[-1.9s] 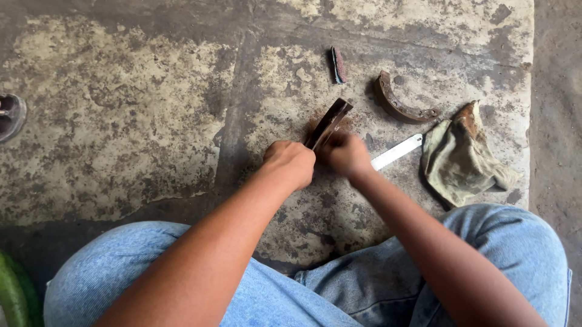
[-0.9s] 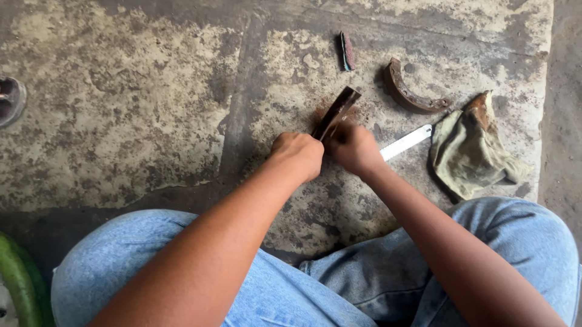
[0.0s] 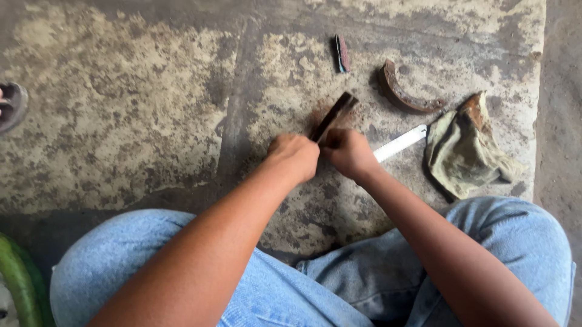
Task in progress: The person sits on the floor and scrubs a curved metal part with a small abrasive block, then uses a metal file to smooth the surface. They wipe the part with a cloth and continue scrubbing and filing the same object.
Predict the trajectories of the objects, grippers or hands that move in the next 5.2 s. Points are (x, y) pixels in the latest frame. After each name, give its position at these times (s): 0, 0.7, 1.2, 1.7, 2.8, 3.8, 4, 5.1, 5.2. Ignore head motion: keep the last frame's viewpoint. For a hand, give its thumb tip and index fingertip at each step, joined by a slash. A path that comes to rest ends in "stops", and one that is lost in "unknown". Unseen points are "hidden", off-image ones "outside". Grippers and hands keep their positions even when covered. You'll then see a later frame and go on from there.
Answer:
rusty curved metal brake shoe: (331, 119) (330, 113) (330, 112) (327, 119) (319, 125) (316, 134) (322, 135) (317, 161) (315, 160)
small dark abrasive piece: hidden hidden hidden (352, 123) (328, 152) hidden hidden hidden hidden
left hand: (297, 166)/(297, 158) (301, 164)/(300, 164) (301, 168)/(297, 167) (307, 168)/(306, 163) (307, 171)/(307, 172) (324, 90)/(309, 78) (333, 94)/(324, 89) (348, 117)/(322, 92) (343, 112)/(322, 90)
right hand: (326, 146)/(327, 138) (329, 139)/(332, 132) (332, 137)/(339, 133) (355, 124)/(363, 128) (333, 150)/(339, 147) (324, 144)/(333, 147) (332, 141)/(336, 143) (326, 162)/(327, 159) (326, 166)/(326, 161)

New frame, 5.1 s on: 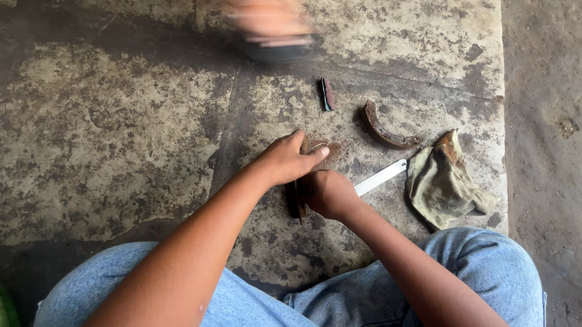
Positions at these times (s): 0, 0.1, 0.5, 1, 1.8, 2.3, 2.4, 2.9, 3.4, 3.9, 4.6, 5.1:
left hand: (323, 153)/(300, 130) (319, 148)/(300, 128) (321, 161)/(310, 157) (326, 142)/(314, 137) (336, 147)/(325, 146) (335, 147)/(326, 146) (336, 147)/(326, 148) (335, 143)/(324, 141) (333, 138)/(324, 137) (333, 141)/(324, 138) (333, 150)/(329, 144) (331, 145)/(330, 132)
right hand: (306, 195)/(307, 191) (306, 198)/(306, 194) (305, 202)/(310, 197) (305, 178)/(310, 175) (308, 166)/(312, 164) (332, 168)/(335, 161) (332, 167)/(335, 162) (314, 174)/(316, 168) (310, 161)/(316, 152) (309, 172)/(315, 164) stops

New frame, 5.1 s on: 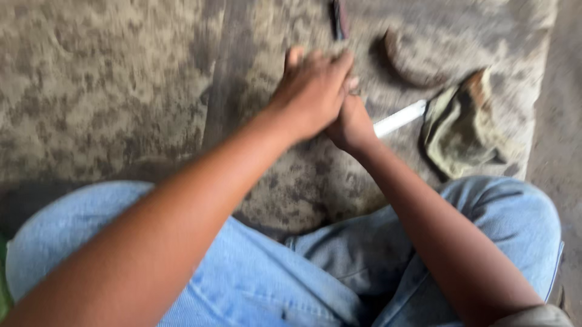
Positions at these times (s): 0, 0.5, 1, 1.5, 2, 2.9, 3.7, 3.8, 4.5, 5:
left hand: (344, 81)/(344, 65) (352, 80)/(342, 71) (353, 76)/(343, 65) (343, 81)/(331, 68) (345, 81)/(335, 65) (345, 85)/(349, 41) (348, 86)/(354, 43) (348, 89)/(355, 45) (344, 91)/(353, 50) (343, 78)/(343, 62)
right hand: (315, 119)/(321, 109) (317, 120)/(316, 115) (319, 112)/(322, 104) (323, 104)/(330, 99) (318, 108)/(319, 105) (316, 118)/(319, 106) (313, 113)/(317, 102) (316, 120)/(316, 106) (314, 116)/(315, 101) (312, 108)/(314, 99)

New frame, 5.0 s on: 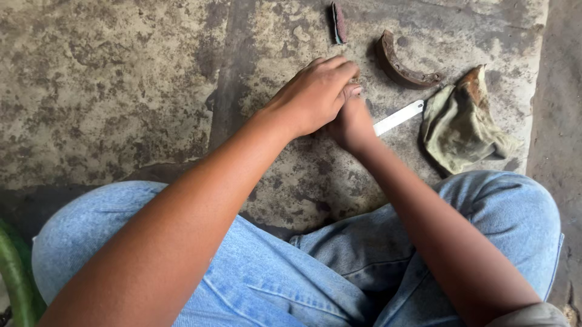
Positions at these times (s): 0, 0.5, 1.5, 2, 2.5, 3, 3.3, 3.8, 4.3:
left hand: (348, 92)/(348, 76) (346, 97)/(363, 28) (358, 93)/(369, 36) (360, 96)/(370, 37) (353, 95)/(375, 37) (359, 95)/(369, 38) (358, 91)/(369, 37) (362, 95)/(372, 37) (355, 94)/(374, 42)
right hand: (319, 120)/(321, 111) (323, 125)/(322, 113) (322, 117)/(323, 100) (322, 116)/(324, 98) (321, 125)/(322, 112) (326, 126)/(320, 112) (327, 114)/(327, 101) (334, 99)/(335, 90) (320, 114)/(320, 103)

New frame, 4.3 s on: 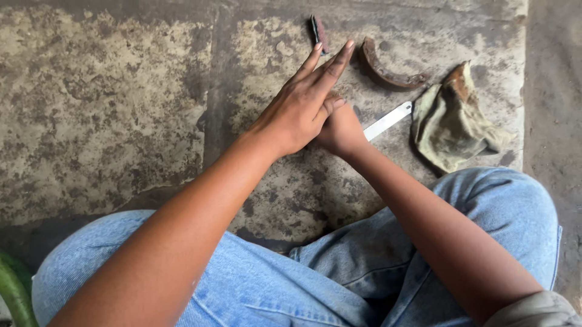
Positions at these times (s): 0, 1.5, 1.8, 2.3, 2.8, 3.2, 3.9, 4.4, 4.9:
left hand: (337, 98)/(349, 46) (336, 88)/(347, 36) (340, 86)/(351, 32) (345, 101)/(358, 45) (334, 84)/(335, 26) (334, 88)/(338, 34) (336, 86)/(348, 35) (339, 97)/(343, 45) (339, 100)/(347, 45)
right hand: (307, 119)/(306, 109) (313, 90)/(306, 86) (317, 89)/(311, 89) (308, 136)/(304, 117) (317, 93)/(314, 87) (302, 122)/(305, 109) (306, 114)/(307, 103) (322, 105)/(314, 91) (305, 132)/(305, 118)

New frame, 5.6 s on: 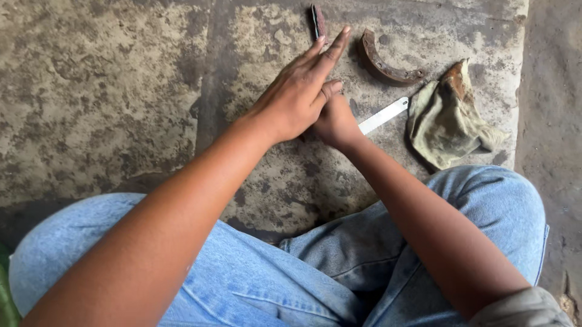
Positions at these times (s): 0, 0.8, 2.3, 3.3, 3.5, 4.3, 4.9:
rusty curved metal brake shoe: (307, 137) (307, 137) (293, 125) hidden hidden (277, 90) (278, 88)
small dark abrasive piece: hidden hidden (342, 68) (350, 55) stops
left hand: (338, 85)/(344, 33) (334, 87)/(342, 34) (271, 113)/(258, 107) (256, 53)/(267, 46) (259, 64)/(266, 53) (285, 100)/(266, 78) (274, 74)/(267, 72)
right hand: (305, 118)/(304, 108) (304, 100)/(304, 89) (343, 67)/(357, 70) (354, 52)/(366, 59) (358, 47)/(370, 56) (359, 50)/(365, 56) (361, 50)/(370, 57)

